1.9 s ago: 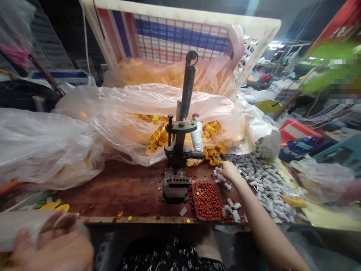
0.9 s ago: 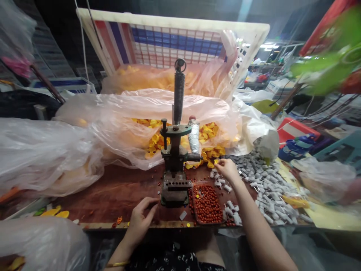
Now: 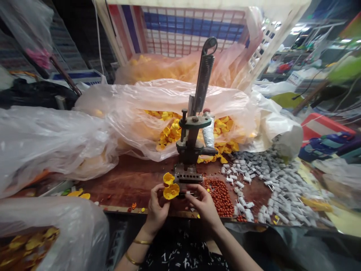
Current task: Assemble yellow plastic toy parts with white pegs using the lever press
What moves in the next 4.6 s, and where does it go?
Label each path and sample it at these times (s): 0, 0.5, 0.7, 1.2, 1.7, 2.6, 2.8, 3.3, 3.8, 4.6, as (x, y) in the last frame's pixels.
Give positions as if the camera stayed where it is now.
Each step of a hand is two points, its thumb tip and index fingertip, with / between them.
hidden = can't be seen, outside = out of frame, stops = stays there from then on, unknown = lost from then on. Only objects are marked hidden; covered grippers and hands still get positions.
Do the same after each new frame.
press lever with white-wrapped handle: (208, 132) (208, 132) (208, 132) (208, 132) (208, 132) (208, 132) (208, 132) (214, 120) (208, 131) (208, 131)
yellow plastic toy shell: (170, 187) (172, 190) (175, 190) (174, 185) (175, 184) (177, 168) (183, 168) (178, 167) hidden hidden
white peg part: (188, 193) (181, 199) (178, 202) (174, 194) (171, 186) (177, 173) (183, 172) (180, 170) hidden hidden
left hand: (169, 198)/(164, 187) (173, 200)/(166, 191) (173, 200)/(169, 192) (172, 198)/(176, 187) (173, 188)/(173, 183) (182, 178)/(181, 171) (184, 175)/(187, 171) (186, 171)/(186, 171) unknown
right hand: (184, 194)/(186, 189) (181, 198)/(182, 195) (179, 198)/(184, 192) (193, 193)/(194, 193) (198, 191)/(195, 190) (189, 176)/(190, 176) (214, 130)/(209, 135) (222, 109)/(211, 112) (224, 162)/(225, 159) (227, 175)/(224, 169)

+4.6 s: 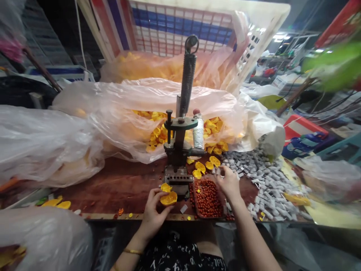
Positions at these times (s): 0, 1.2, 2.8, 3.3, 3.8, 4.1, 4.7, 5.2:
press lever with white-wrapped handle: (198, 132) (198, 132) (203, 125) (198, 133) stops
yellow plastic toy shell: (168, 195) (163, 185) (175, 173) (168, 172) hidden hidden hidden hidden
yellow plastic toy shell: (199, 170) (199, 170) (199, 170) (199, 170) (199, 165) (167, 196) (164, 194) (165, 198)
white peg part: (218, 172) (159, 193) (174, 176) (165, 174) hidden hidden hidden hidden
white peg part: hidden hidden hidden hidden hidden hidden (187, 187) (176, 191)
left hand: (170, 204)/(169, 195) (164, 195)/(161, 189) (174, 177)/(177, 175) (169, 175)/(169, 172) (100, 215)/(91, 207) (170, 197)/(167, 188) (166, 192)/(161, 183) (171, 198)/(162, 191)
right hand: (217, 176)/(214, 170) (212, 191)/(207, 192) (206, 109)/(203, 110) (206, 114)/(199, 122) (203, 165)/(203, 165) (198, 180)/(195, 182) (187, 186)/(187, 184) (176, 192)/(177, 194)

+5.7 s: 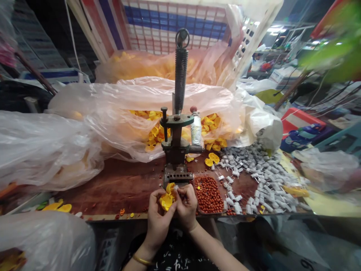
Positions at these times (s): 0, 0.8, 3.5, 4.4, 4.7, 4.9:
yellow plastic toy shell: (168, 197) (158, 181) hidden hidden hidden hidden
yellow plastic toy shell: (212, 160) (212, 160) (209, 158) (169, 191) (168, 195) (168, 198)
white peg part: (174, 193) (155, 186) hidden hidden hidden hidden
left hand: (175, 202)/(166, 193) (156, 190)/(154, 185) (130, 195)/(124, 183) (173, 197)/(169, 184) (172, 202)/(172, 189) (170, 204)/(173, 191)
right hand: (177, 191)/(177, 197) (219, 178)/(217, 180) (207, 161)/(208, 154) (194, 186)/(189, 185) (180, 199)/(180, 202) (177, 206)/(176, 205)

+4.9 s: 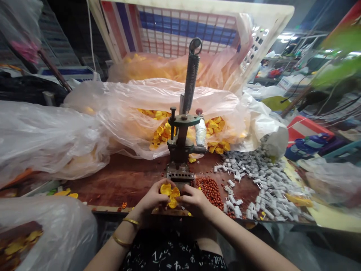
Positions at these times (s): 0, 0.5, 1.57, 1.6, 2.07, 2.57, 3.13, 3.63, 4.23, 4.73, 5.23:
press lever with white-wrapped handle: (200, 131) (200, 131) (200, 131) (200, 131) (200, 131) (200, 131) (200, 130) (206, 115) (200, 130) stops
yellow plastic toy shell: (170, 193) (176, 186) (170, 179) (171, 179) (170, 177) (170, 176) (176, 168) (171, 167) hidden hidden hidden
white peg part: hidden hidden (165, 182) (166, 182) (167, 180) (167, 179) (176, 171) (171, 170) hidden hidden hidden
white peg part: hidden hidden hidden hidden hidden hidden hidden hidden hidden (207, 168) (192, 178)
left hand: (171, 200)/(175, 188) (174, 193)/(175, 176) (168, 184)/(168, 179) (169, 183)/(169, 179) (167, 182)/(169, 179) (168, 182)/(170, 178) (175, 173)/(178, 172) (177, 170)/(177, 169) (148, 175)/(147, 168) (160, 149)/(157, 146) (158, 173)/(153, 171)
right hand: (178, 202)/(177, 202) (178, 200)/(172, 191) (187, 184)/(184, 185) (182, 185)/(180, 186) (175, 185)/(173, 185) (172, 185)/(174, 183) (210, 114)/(202, 122) (223, 93)/(204, 100) (213, 163)/(215, 163) (209, 168)/(207, 161) (191, 178)/(193, 180)

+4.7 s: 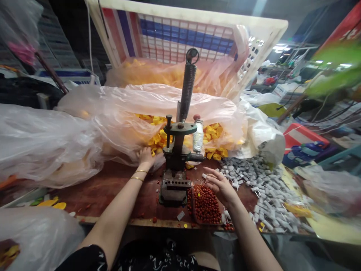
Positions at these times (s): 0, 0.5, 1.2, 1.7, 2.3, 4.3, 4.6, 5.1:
yellow plastic toy shell: hidden (146, 181) (166, 195) (161, 189) (163, 188) hidden hidden hidden
white peg part: (205, 176) (189, 187) (173, 194) (161, 199) (158, 191) hidden hidden hidden
white peg part: hidden hidden hidden hidden hidden hidden (211, 167) (192, 186)
left hand: (157, 155)/(154, 152) (153, 182)/(149, 179) (160, 207)/(171, 187) (162, 200)/(166, 193) (163, 194)/(163, 189) unknown
right hand: (207, 177)/(204, 169) (188, 187)/(190, 190) (170, 206)/(170, 214) (197, 200)/(192, 200) (188, 198)/(187, 197) (217, 169)/(221, 171) (209, 168)/(210, 169) (190, 190)/(191, 186)

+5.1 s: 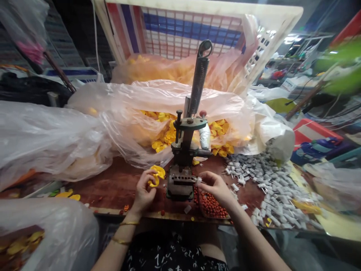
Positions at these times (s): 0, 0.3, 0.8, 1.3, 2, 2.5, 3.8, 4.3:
yellow plastic toy shell: (156, 175) (172, 198) (169, 205) (173, 184) (174, 183) (172, 182) (158, 167) hidden
white peg part: (199, 181) (192, 184) (180, 188) (169, 193) (170, 186) (167, 185) hidden hidden
left hand: (154, 183)/(154, 183) (162, 201)/(156, 202) (158, 204)/(159, 199) (173, 196)/(172, 190) (172, 186)/(173, 183) (170, 187)/(171, 184) (161, 172)/(163, 170) (161, 150)/(159, 147)
right hand: (197, 184)/(197, 180) (183, 198)/(175, 198) (177, 210)/(170, 210) (197, 195)/(192, 193) (179, 191)/(176, 190) (175, 192)/(177, 190) (212, 120)/(204, 129) (226, 170)/(223, 166)

